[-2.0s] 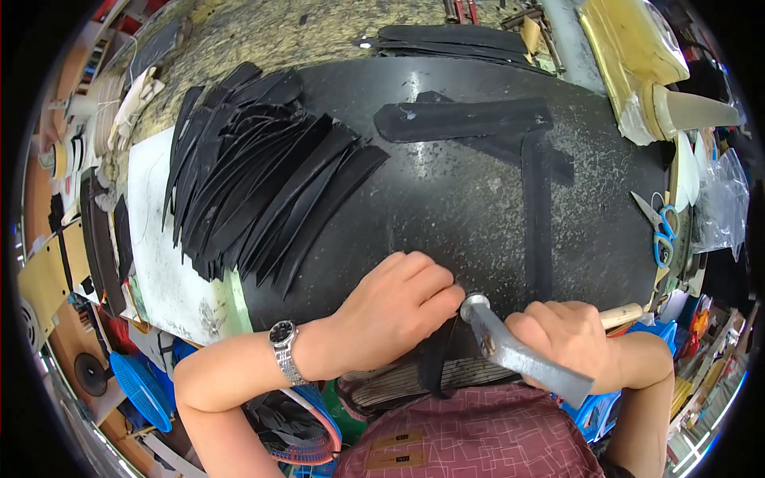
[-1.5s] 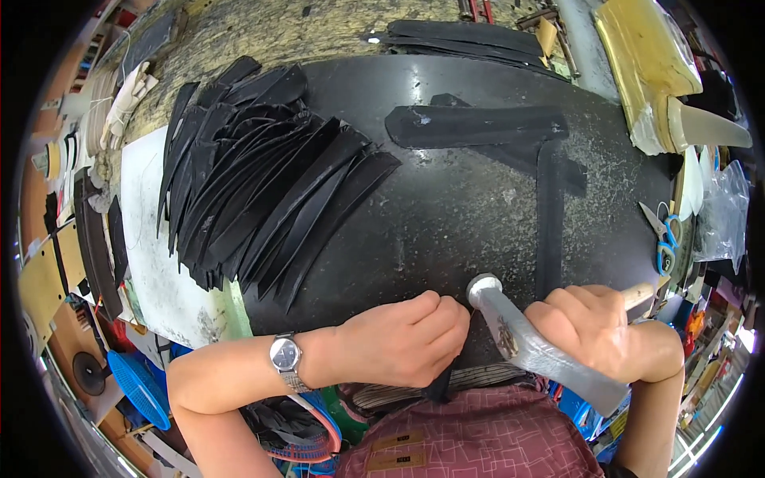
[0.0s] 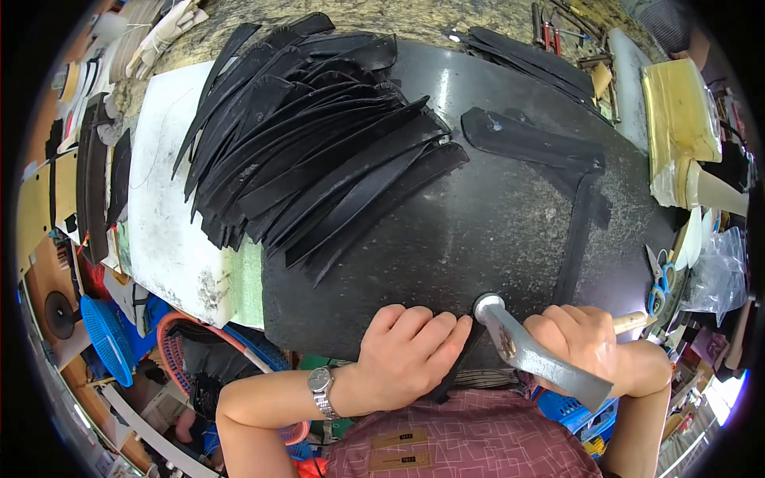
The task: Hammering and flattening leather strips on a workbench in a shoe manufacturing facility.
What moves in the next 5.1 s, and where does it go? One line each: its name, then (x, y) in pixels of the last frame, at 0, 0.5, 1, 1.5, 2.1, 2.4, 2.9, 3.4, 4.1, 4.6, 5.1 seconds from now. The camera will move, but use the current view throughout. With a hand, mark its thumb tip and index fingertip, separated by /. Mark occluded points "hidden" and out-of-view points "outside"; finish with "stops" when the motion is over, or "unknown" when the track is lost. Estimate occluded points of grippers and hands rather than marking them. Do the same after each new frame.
metal hammer with wooden handle: (556, 339) (540, 323) (593, 350) (589, 370) (577, 369) (578, 361) (565, 361) (550, 362) (525, 359) (511, 355) (572, 332)
black leather strip: (459, 358) (480, 403) (554, 376) (563, 360) (544, 357) (525, 357) (493, 359) (459, 356) (413, 353) (436, 348) (443, 220)
left hand: (449, 343)/(463, 319) (424, 350)/(436, 342) (487, 342)/(501, 336) (491, 350)/(524, 334) (485, 361)/(507, 336) (472, 363)/(493, 336) (451, 366)/(465, 340) (425, 374)/(439, 342) (395, 380)/(402, 350) (399, 383)/(402, 358) (336, 268)/(320, 293)
right hand: (522, 419)/(523, 403) (480, 351)/(490, 333) (559, 364)/(566, 335) (555, 384)/(561, 362) (549, 388)/(554, 366) (545, 386)/(549, 365) (532, 389)/(532, 368) (510, 387)/(510, 366) (475, 386)/(474, 368) (453, 378)/(455, 360) (545, 327)/(559, 312)

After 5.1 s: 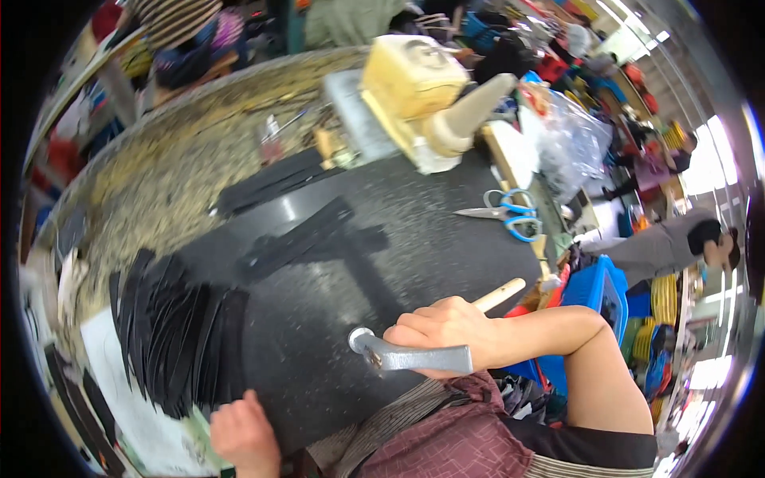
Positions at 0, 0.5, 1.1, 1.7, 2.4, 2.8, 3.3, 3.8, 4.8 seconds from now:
metal hammer with wooden handle: (442, 329) (504, 297) (493, 281) stops
black leather strip: (371, 281) (389, 309) (369, 348) (376, 341) (369, 347) (372, 348) (380, 348) (370, 344) (337, 343)
flat green template piece: hidden hidden hidden hidden (543, 90) (525, 78) (543, 86) (517, 283) (198, 447)
left hand: (247, 397)/(247, 417) (368, 313)/(381, 298) (365, 364)/(363, 337) (363, 357)/(360, 333) (369, 360)/(361, 339) (373, 356)/(364, 342) (387, 358)/(380, 345) (366, 355)/(362, 338) (186, 444)/(179, 432)
right hand: (408, 345)/(405, 329) (457, 313)/(458, 297) (536, 126)/(551, 105) (537, 123)/(538, 123) (545, 100)/(541, 95) (532, 89)/(529, 86) (549, 100)/(549, 90) (530, 282)/(532, 276) (380, 416)/(347, 424)

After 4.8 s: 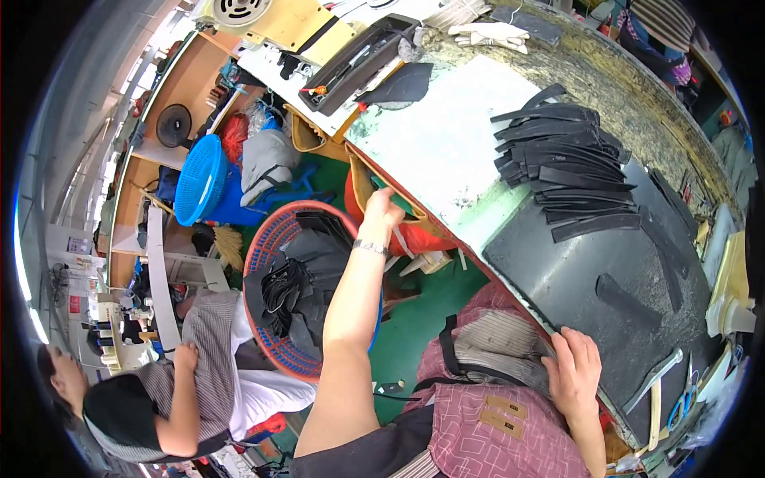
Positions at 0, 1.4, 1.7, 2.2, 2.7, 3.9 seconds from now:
metal hammer with wooden handle: (655, 397) (655, 397) (650, 393) (659, 427) (631, 427) (636, 409)
black leather strip: (628, 304) (628, 304) (628, 304) (614, 358) (617, 379) (605, 368)
left hand: (392, 182)/(398, 173) (381, 214)/(378, 215) (587, 318)/(598, 308) (597, 371)/(608, 355) (596, 374)/(613, 372) (577, 362)/(596, 360)
right hand: (548, 363)/(555, 337) (654, 419)/(670, 405) (636, 397)/(653, 379) (637, 427)/(649, 417) (604, 426)/(613, 414) (605, 402)/(616, 394)

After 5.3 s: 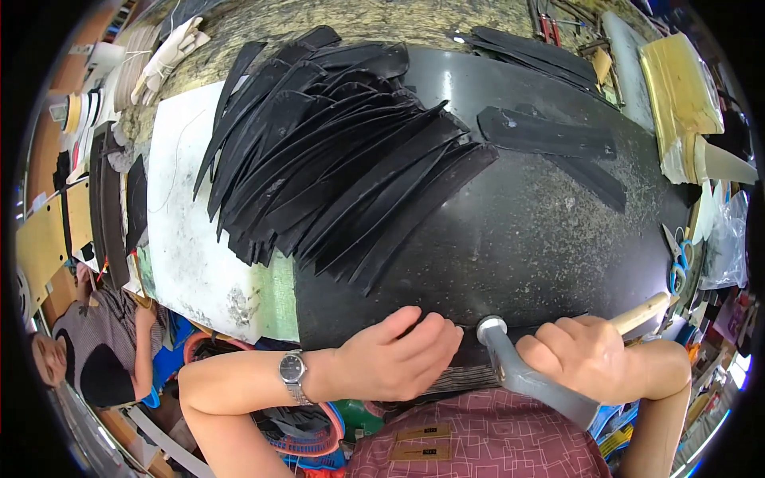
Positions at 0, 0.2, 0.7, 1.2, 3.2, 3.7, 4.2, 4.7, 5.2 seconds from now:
metal hammer with wooden handle: (568, 353) (564, 352) (551, 332) (583, 387) (611, 333) (599, 344) (618, 348) (619, 340) (632, 330)
black leather strip: (469, 347) (464, 351) (470, 353) (523, 369) (527, 355) (516, 367) (557, 344) (565, 339) (524, 334)
left hand: (435, 359)/(447, 333) (437, 359)/(447, 335) (448, 358)/(455, 339) (521, 326)/(559, 295) (511, 342)/(524, 319) (506, 345)/(511, 322) (519, 329)/(549, 306) (523, 343)/(540, 323) (518, 348)/(535, 324)
right hand: (534, 370)/(533, 348) (526, 370)/(523, 347) (511, 346)/(512, 326) (551, 395)/(555, 379) (575, 348)/(578, 321) (572, 365)/(567, 337) (589, 363)/(593, 339) (595, 357)/(595, 330) (606, 344)/(609, 323)

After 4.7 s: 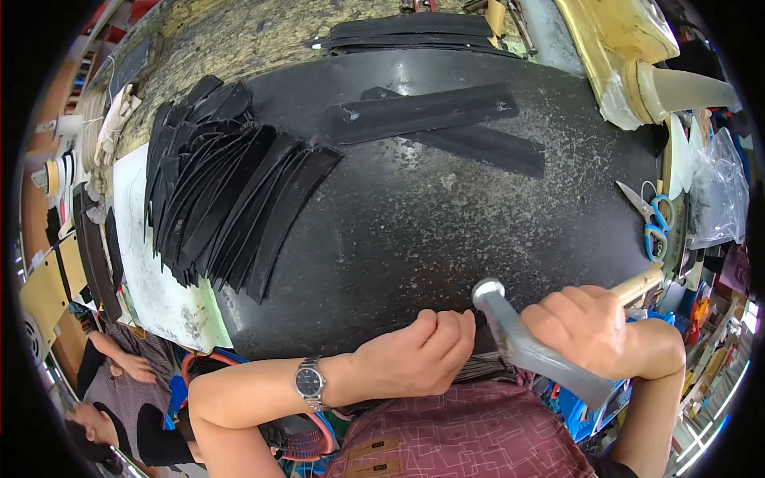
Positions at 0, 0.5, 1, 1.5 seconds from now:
metal hammer with wooden handle: (564, 330) (581, 317) (556, 336) (528, 346)
black leather strip: (478, 335) (427, 331) (411, 337) (421, 341)
left hand: (447, 339)/(463, 316) (441, 345)/(455, 317) (427, 348)/(442, 321) (405, 364)/(416, 336)
right hand: (536, 350)/(528, 321) (551, 335)/(546, 311) (525, 353)/(523, 330) (505, 367)/(488, 343)

